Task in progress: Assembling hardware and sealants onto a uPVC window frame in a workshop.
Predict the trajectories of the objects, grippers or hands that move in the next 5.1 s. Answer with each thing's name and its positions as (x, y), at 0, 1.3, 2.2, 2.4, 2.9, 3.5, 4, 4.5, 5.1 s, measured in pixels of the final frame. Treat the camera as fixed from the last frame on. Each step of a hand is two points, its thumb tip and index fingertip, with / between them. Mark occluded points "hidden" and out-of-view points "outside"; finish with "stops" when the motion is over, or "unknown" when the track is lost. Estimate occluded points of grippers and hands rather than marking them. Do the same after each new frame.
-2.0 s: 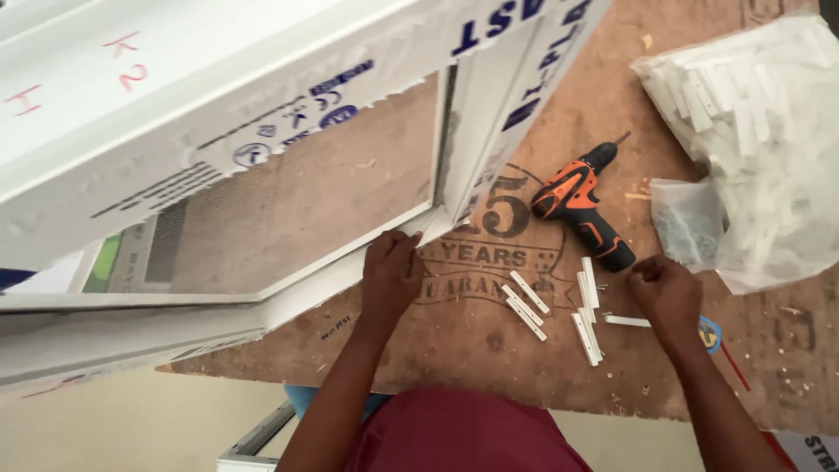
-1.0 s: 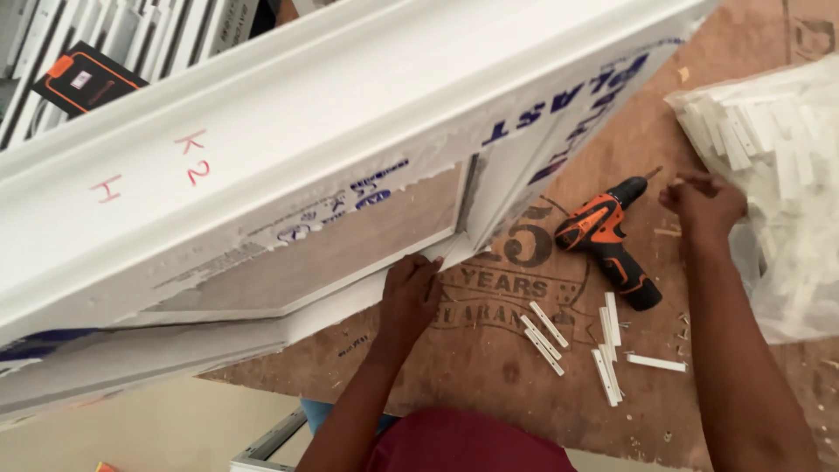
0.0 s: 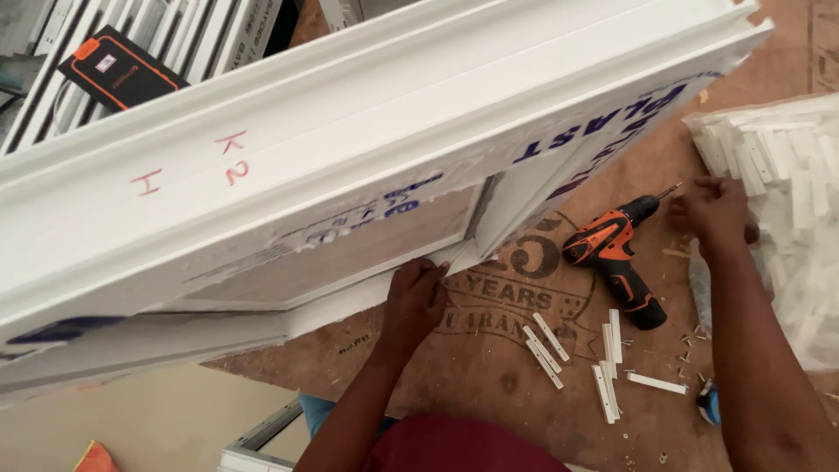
orange and black cordless drill: (610, 243) (557, 309) (495, 260) (496, 257) (491, 256) (493, 257) (478, 256) (479, 253) (469, 257)
small metal screw: (676, 186) hidden (423, 274) (426, 273) (423, 273) (427, 272) hidden hidden hidden
left hand: (440, 284)/(446, 264) (439, 277)/(435, 251) (439, 279)/(435, 261) stops
right hand: (683, 192)/(694, 180) (557, 359)/(580, 325) (495, 289)/(510, 259) (491, 284)/(513, 255) (491, 283)/(509, 253) (495, 283)/(516, 256) (477, 282)/(501, 252) (484, 281)/(507, 252) (470, 282)/(498, 243)

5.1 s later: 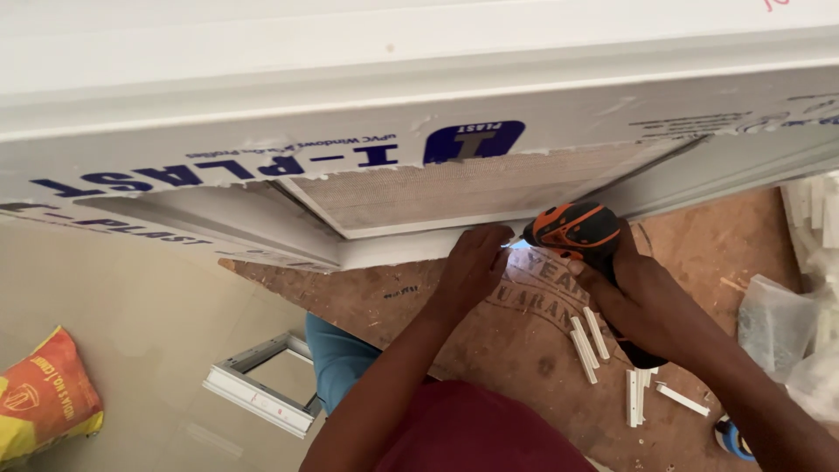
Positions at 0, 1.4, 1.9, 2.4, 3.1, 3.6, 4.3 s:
orange and black cordless drill: (581, 236) (545, 369) stops
right hand: (569, 262)/(599, 232) (552, 406)/(566, 361) (749, 399)/(749, 385) (721, 407)/(716, 401) (695, 403)/(701, 396) (729, 378)/(728, 374) (588, 275)/(585, 272)

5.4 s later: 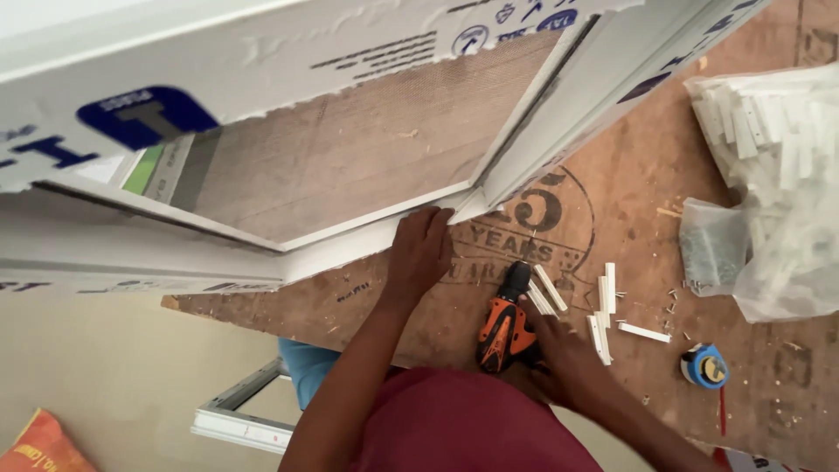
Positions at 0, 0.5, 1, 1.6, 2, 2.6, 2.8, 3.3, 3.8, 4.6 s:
orange and black cordless drill: (506, 333) (519, 301) (521, 199) (506, 190) (503, 188) (514, 238) (511, 245) (508, 246) (511, 245) (500, 193)
small metal screw: (531, 240) (497, 227) (448, 208) (445, 210) hidden hidden hidden hidden hidden hidden
left hand: (447, 232)/(448, 209) (448, 233)/(449, 212) (445, 230)/(448, 209) (444, 231)/(448, 210) (452, 230)/(453, 201) (524, 180)/(523, 150) (527, 179)/(528, 153) (520, 183)/(519, 157) (516, 187)/(515, 161) (448, 216)/(450, 191)
right hand: (532, 379)/(520, 301) (524, 346)/(537, 303) (522, 218)/(538, 208) (506, 207)/(526, 202) (498, 202)/(521, 193) (516, 202)/(536, 182) (513, 201)/(536, 170) (512, 203)/(528, 183) (509, 209)/(524, 185) (505, 210)/(521, 184)

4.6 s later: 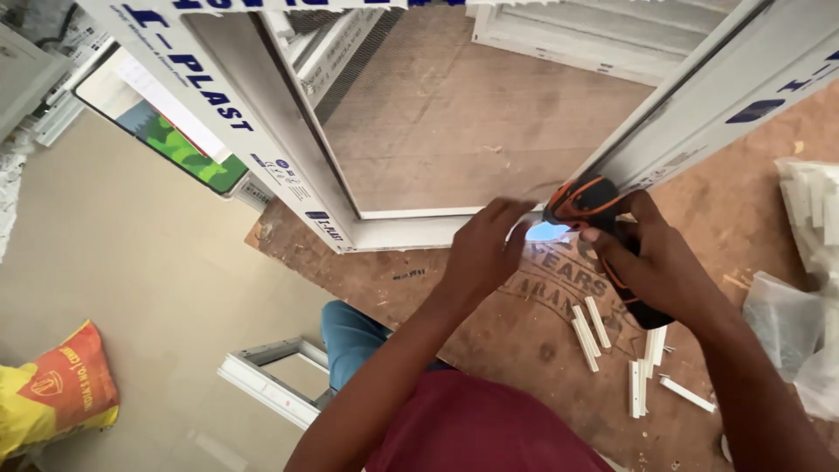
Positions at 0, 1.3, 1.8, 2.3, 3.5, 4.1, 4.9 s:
orange and black cordless drill: (590, 212) hidden (626, 261) (635, 259) (636, 248) stops
small white plastic strip: (598, 323) (598, 323) (598, 323) (598, 323) (598, 323) (561, 307) (547, 314)
left hand: (527, 225)/(536, 201) (516, 255)/(519, 242) (532, 259)/(525, 252) (531, 257)/(532, 247) (518, 271)/(534, 250) (516, 291)/(523, 268) (511, 319)/(523, 309)

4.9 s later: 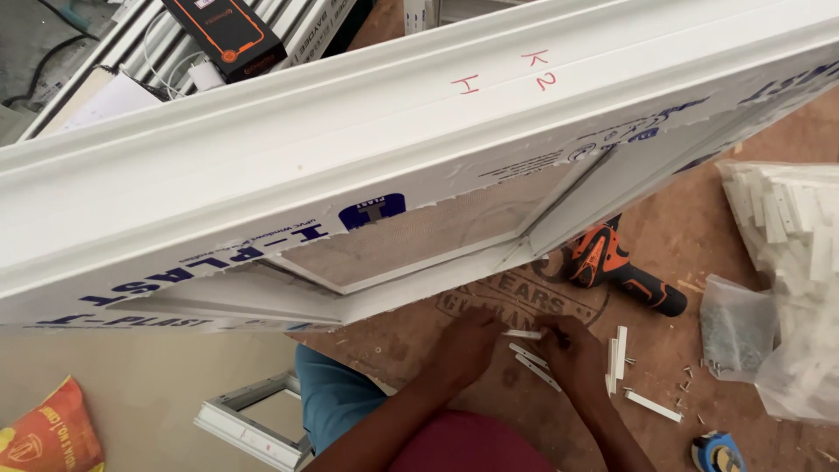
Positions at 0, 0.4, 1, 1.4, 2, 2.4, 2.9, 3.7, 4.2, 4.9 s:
small white plastic strip: (523, 334) (487, 266) (499, 259) stops
small white plastic strip: (530, 355) (530, 355) (530, 355) (528, 351) (503, 332) (456, 280) (489, 261) stops
small white plastic strip: (539, 372) (539, 372) (539, 372) (539, 372) (539, 372) (539, 372) (539, 372) (506, 341) (452, 314) (453, 264)
left hand: (492, 340)/(502, 328) (469, 291)/(471, 277) (483, 287)/(487, 257) (484, 312)/(485, 285) (488, 339)/(488, 320) (444, 297)/(439, 283) (472, 288)/(472, 276) (465, 294)/(464, 262) (455, 337)/(459, 326) (452, 289)/(455, 278)
right hand: (547, 333)/(544, 320) (540, 332)/(542, 317) (541, 338)/(541, 327) (523, 362)/(519, 342) (506, 347)/(513, 324) (512, 340)/(524, 318) (514, 347)/(525, 324) (528, 362)/(528, 341) (498, 333)/(497, 317) (504, 330)/(504, 311)

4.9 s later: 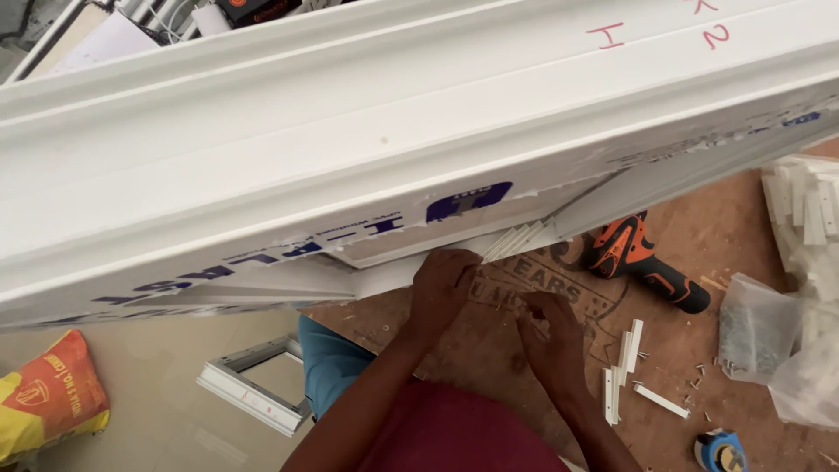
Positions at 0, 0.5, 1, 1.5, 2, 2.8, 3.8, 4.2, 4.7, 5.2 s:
small white plastic strip: (499, 246) (495, 245) (501, 246) (507, 245) (509, 244) hidden (513, 247) (534, 245) (563, 242) (559, 244)
left hand: (471, 269)/(475, 258) (472, 274)/(480, 254) (477, 276)/(481, 259) (478, 274)/(484, 258) (480, 272)/(485, 257) (475, 270)/(482, 255) (486, 271)/(487, 256) (488, 268)/(485, 252) (492, 270)/(494, 259) (491, 270)/(493, 261)
right hand: (520, 315)/(523, 296) (505, 274)/(505, 251) (538, 299)/(540, 278) (548, 310)/(552, 291) (548, 308)/(553, 291) (594, 214)/(642, 182) (615, 236)/(652, 205) (707, 304)/(706, 301) (732, 391)/(732, 378) (709, 418)/(712, 410)

